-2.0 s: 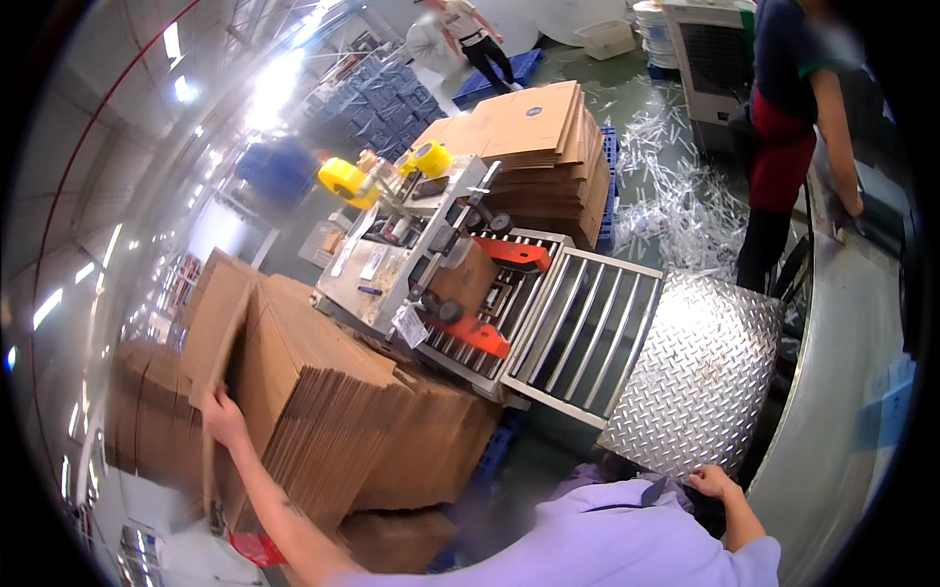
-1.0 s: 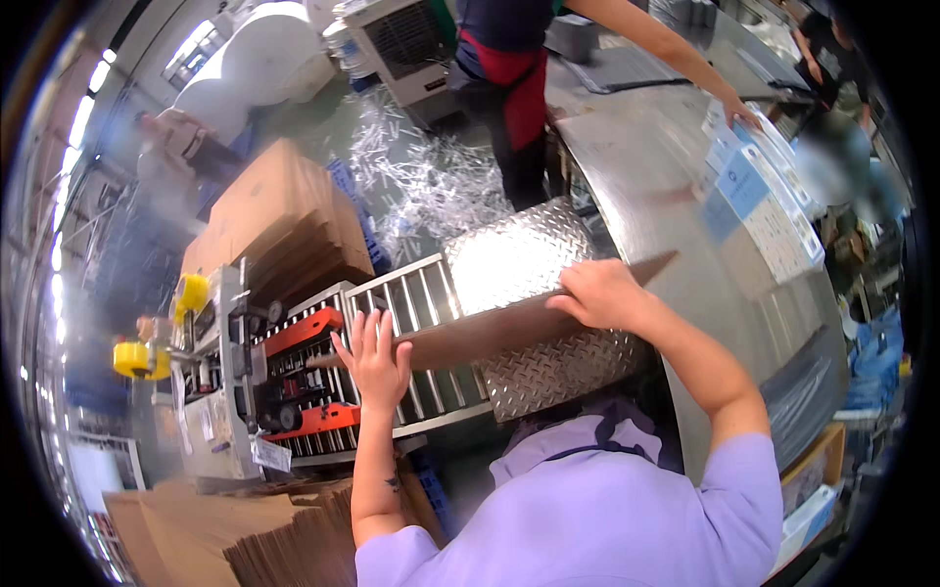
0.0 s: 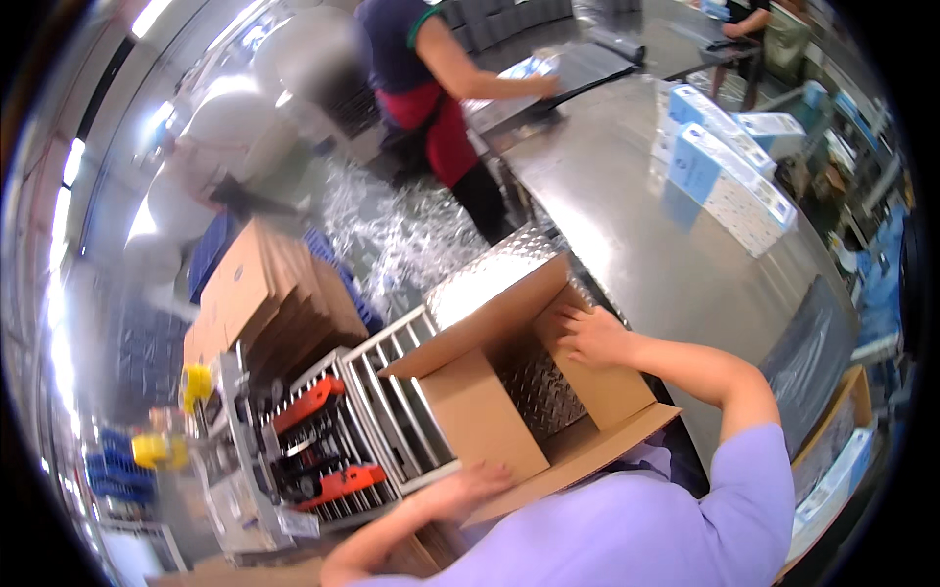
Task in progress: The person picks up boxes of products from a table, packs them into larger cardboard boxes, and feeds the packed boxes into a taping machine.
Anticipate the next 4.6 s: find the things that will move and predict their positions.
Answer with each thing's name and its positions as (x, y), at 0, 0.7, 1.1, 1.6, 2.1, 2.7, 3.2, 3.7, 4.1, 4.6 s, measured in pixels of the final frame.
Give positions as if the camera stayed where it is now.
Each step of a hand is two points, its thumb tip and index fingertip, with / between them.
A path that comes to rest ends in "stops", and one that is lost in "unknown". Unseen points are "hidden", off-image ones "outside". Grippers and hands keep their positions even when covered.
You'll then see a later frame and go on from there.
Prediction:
brown cardboard box: (529, 396) (596, 363) (568, 393) (553, 407) (528, 403) (591, 350) (726, 212) stops
blue and white product pack: (731, 191) (731, 191) (731, 191) (731, 191) (731, 191) (731, 191) (731, 191) (731, 191) (723, 242) (701, 220)
blue and white product pack: (720, 129) (720, 129) (720, 129) (720, 129) (720, 129) (720, 129) (720, 129) (655, 168) (722, 194) (747, 233)
blue and white product pack: (767, 135) (767, 135) (767, 135) (767, 135) (767, 135) (767, 135) (751, 149) (729, 143) (730, 150) (793, 254)
left hand: (482, 498)/(510, 480) (433, 407)/(456, 399) (416, 421)/(416, 404) (532, 489)/(542, 461) (425, 437)/(405, 421) (475, 410)/(441, 400) (592, 332)/(580, 301) (568, 153)/(535, 150) (624, 228)/(593, 222) (641, 280)/(620, 265)
right hand: (570, 362)/(560, 345) (615, 297)/(607, 289) (594, 316)/(581, 311) (529, 349)/(523, 318) (552, 404)/(569, 370) (685, 160)/(691, 138) (708, 132)/(718, 135) (653, 147)/(659, 154) (635, 161)/(639, 180) (748, 244)/(752, 219)

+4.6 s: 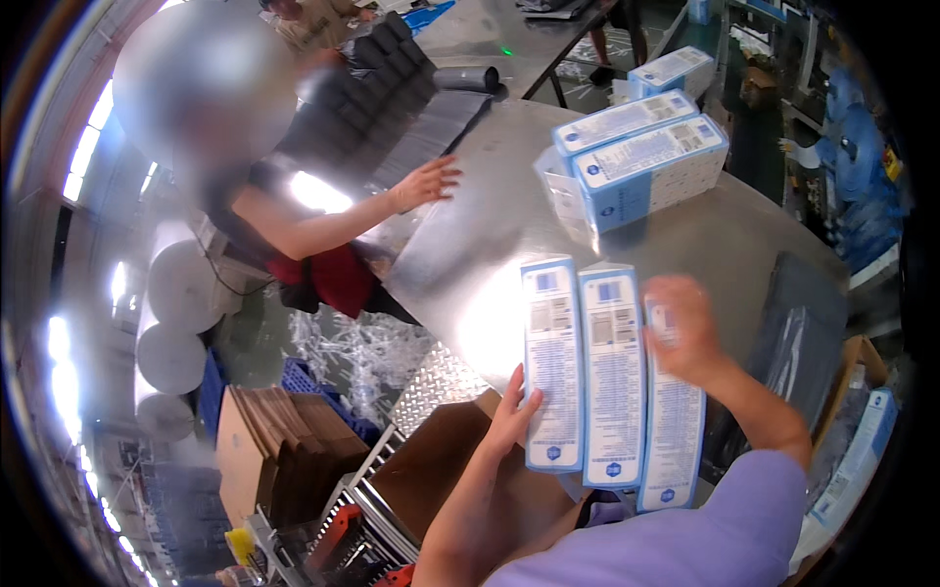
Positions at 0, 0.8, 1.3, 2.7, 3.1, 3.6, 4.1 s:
blue and white product pack: (552, 364) (435, 452) (430, 529) hidden hidden hidden hidden
blue and white product pack: (611, 374) (521, 420) (450, 513) hidden hidden hidden hidden
blue and white product pack: (673, 404) (591, 431) (461, 495) hidden hidden hidden hidden
small clear plastic packet: hidden hidden hidden hidden hidden (785, 506) (554, 460)
left hand: (537, 395)/(522, 373) (497, 525)/(424, 461) (461, 543)/(423, 528) (529, 452)/(522, 440) (525, 432)/(523, 422) (504, 430)/(503, 428) (525, 472)/(531, 456)
right hand: (647, 334)/(645, 304) (567, 358)/(546, 371) (523, 414)/(521, 416) (798, 503)/(816, 499) (755, 509)/(756, 510) (804, 510)/(803, 514) (567, 457)/(568, 448)

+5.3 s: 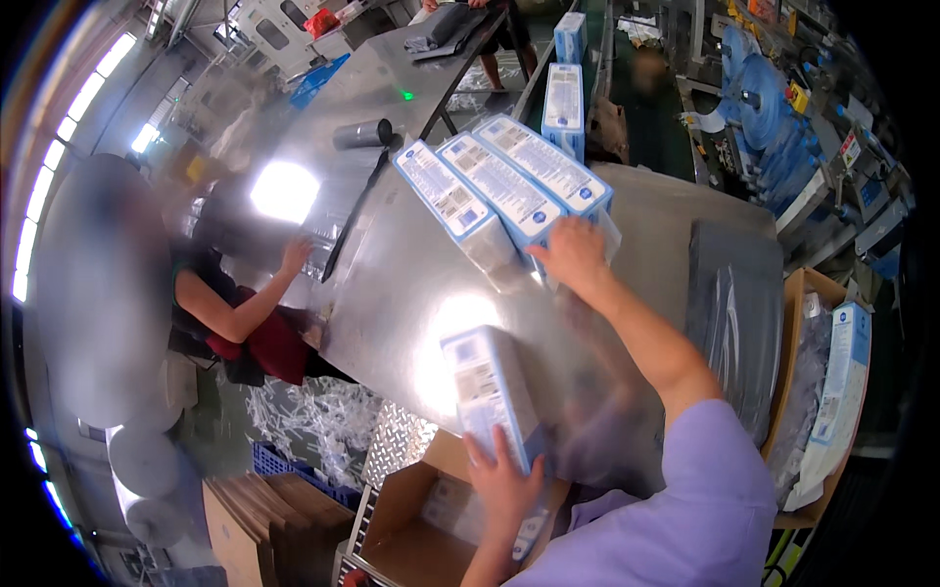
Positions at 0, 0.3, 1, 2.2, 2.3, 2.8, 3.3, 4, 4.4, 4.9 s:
brown cardboard box: (448, 521) (448, 521) (448, 521) (448, 521) (448, 521) (448, 521) (428, 562) (453, 536) (446, 535) (444, 553)
blue and white product pack: (492, 396) (466, 389) (494, 387) (427, 573) (418, 577) (473, 545) (450, 545) hidden hidden hidden
blue and white product pack: (502, 191) (518, 266) (552, 366) (448, 535) (432, 550) (490, 518) (472, 521) hidden hidden hidden
blue and white product pack: (546, 169) (546, 169) (532, 237) (463, 511) (435, 536) (506, 493) (494, 494) hidden hidden hidden
left hand: (539, 459)/(497, 429) (498, 430)/(453, 402) (543, 434)/(495, 404) outside/(437, 581) outside (405, 494)/(412, 495) (525, 563)/(519, 544) (419, 488)/(419, 490) (417, 542)/(426, 545) (416, 561)/(421, 568)
right hand: (535, 266)/(547, 255) (571, 370)/(567, 367) (573, 285)/(570, 227) (467, 473)/(458, 476) (433, 500)/(423, 481) (419, 494)/(427, 476) (394, 496)/(379, 485) (505, 507)/(495, 497) (518, 434)/(509, 437) (485, 487)/(496, 475)

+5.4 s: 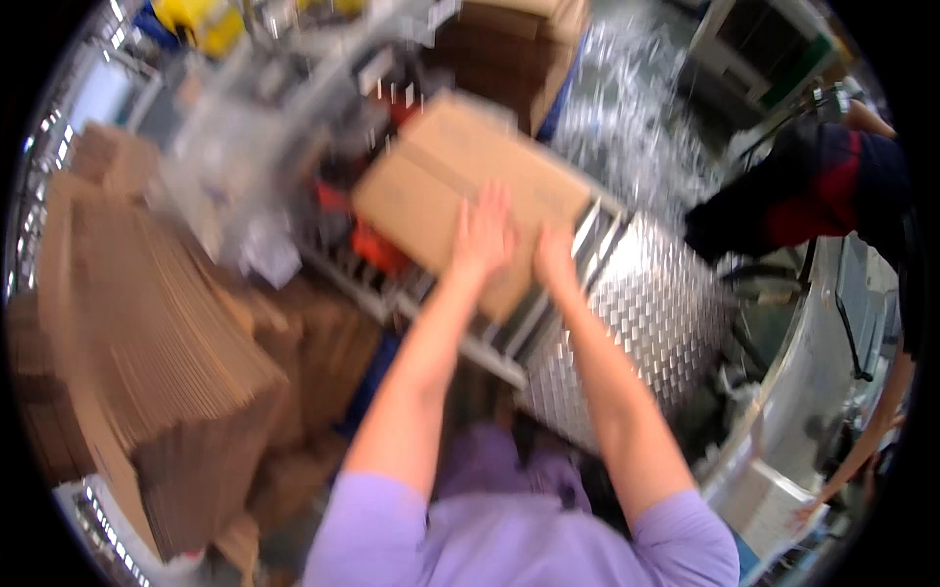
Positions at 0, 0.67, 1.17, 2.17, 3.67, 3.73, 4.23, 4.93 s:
brown cardboard box: (470, 198) (388, 222) (388, 222) hidden hidden hidden hidden hidden
brown cardboard box: hidden hidden hidden (638, 428) (583, 406) (589, 399) (608, 387) (615, 385)
right hand: (532, 237)/(547, 231) (644, 508)/(645, 502) (674, 441)/(673, 435) (700, 486)/(708, 494) (689, 427)/(718, 411) (653, 454)/(684, 437) (691, 441)/(692, 421) (658, 427)/(688, 394)

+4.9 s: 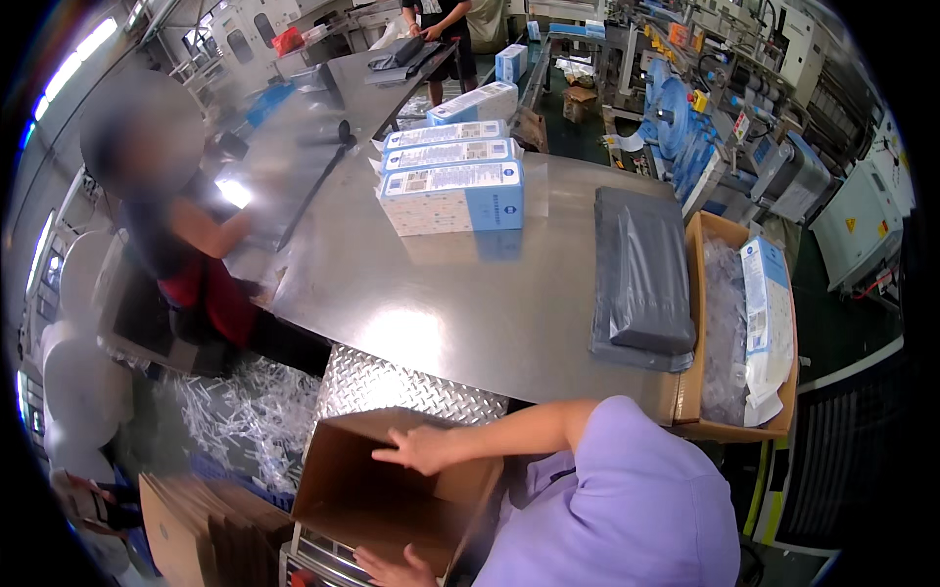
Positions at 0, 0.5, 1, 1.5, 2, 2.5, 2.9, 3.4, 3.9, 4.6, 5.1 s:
brown cardboard box: (397, 496) (400, 496) (410, 468) (397, 485) stops
three blue and white product packs: (448, 135) (448, 135) (448, 135) (444, 145) (442, 157) (456, 241) (482, 279) (420, 317) (382, 455) (427, 466) (435, 453)
left hand: (416, 549)/(381, 550) (394, 569)/(383, 573) (423, 527)/(406, 531) (417, 543)/(402, 549) (394, 553)/(373, 559) (434, 329)/(410, 324) (444, 327)/(446, 326) (461, 465)/(353, 437) (416, 532)/(392, 523) (396, 459)/(387, 461) (426, 431)/(397, 433)
right hand: (411, 459)/(372, 447) (428, 460)/(434, 424) (461, 348)/(457, 344) (436, 164)/(443, 151) (424, 132)/(434, 136) (411, 286)/(409, 283) (538, 254)/(527, 272) (459, 301)/(441, 321) (410, 386)/(403, 386) (409, 448)/(397, 432) (572, 338)/(567, 334)

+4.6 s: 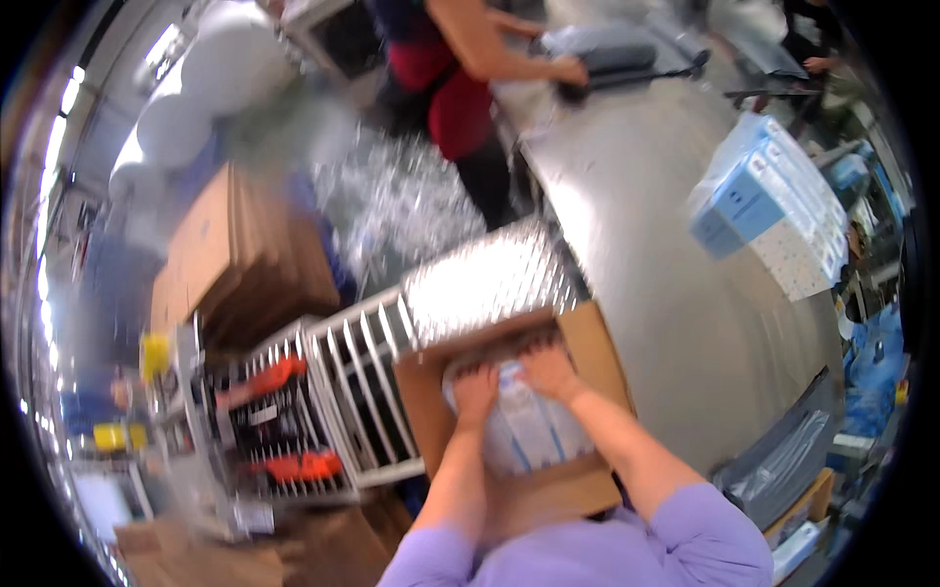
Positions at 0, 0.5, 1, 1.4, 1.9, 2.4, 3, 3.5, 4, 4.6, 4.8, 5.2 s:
brown cardboard box: (514, 418) (514, 418) (514, 418) (514, 418) (527, 417) (525, 414) (506, 396) (484, 393) (486, 402) stops
three blue and white product packs: (521, 418) (546, 421) (546, 421) (546, 421) (546, 421) (546, 421) (546, 421) (546, 421) (546, 421) (546, 421) (546, 421) hidden
two blue and white product packs: hidden (803, 192) (803, 192) (803, 192) (803, 192) (803, 192) (777, 199) (754, 259) (735, 329) (737, 384) (733, 372) (693, 341)
blue and white product pack: hidden hidden (834, 190) (834, 190) (834, 190) (834, 190) (834, 190) (816, 202) (734, 242) (658, 396) (657, 390) (528, 402)
left hand: (494, 371)/(483, 363) (538, 371)/(514, 346) (546, 424)/(539, 400) (576, 400)/(571, 394) (568, 493)/(571, 467) (579, 500)/(565, 457) (554, 483)/(544, 458) (529, 464)/(520, 450) (579, 376)/(576, 356) (662, 375)/(662, 360) (658, 383)/(648, 350) (538, 465)/(526, 398)
right hand: (515, 376)/(520, 351) (712, 450)/(714, 443) (692, 552)/(694, 558) (749, 558)/(742, 556) (630, 416)/(623, 410) (725, 314)/(723, 309) (801, 188)/(804, 196) (809, 177)/(805, 182) (680, 231)/(674, 234) (747, 406)/(728, 403) (757, 386)/(737, 381) (710, 321)/(681, 319)

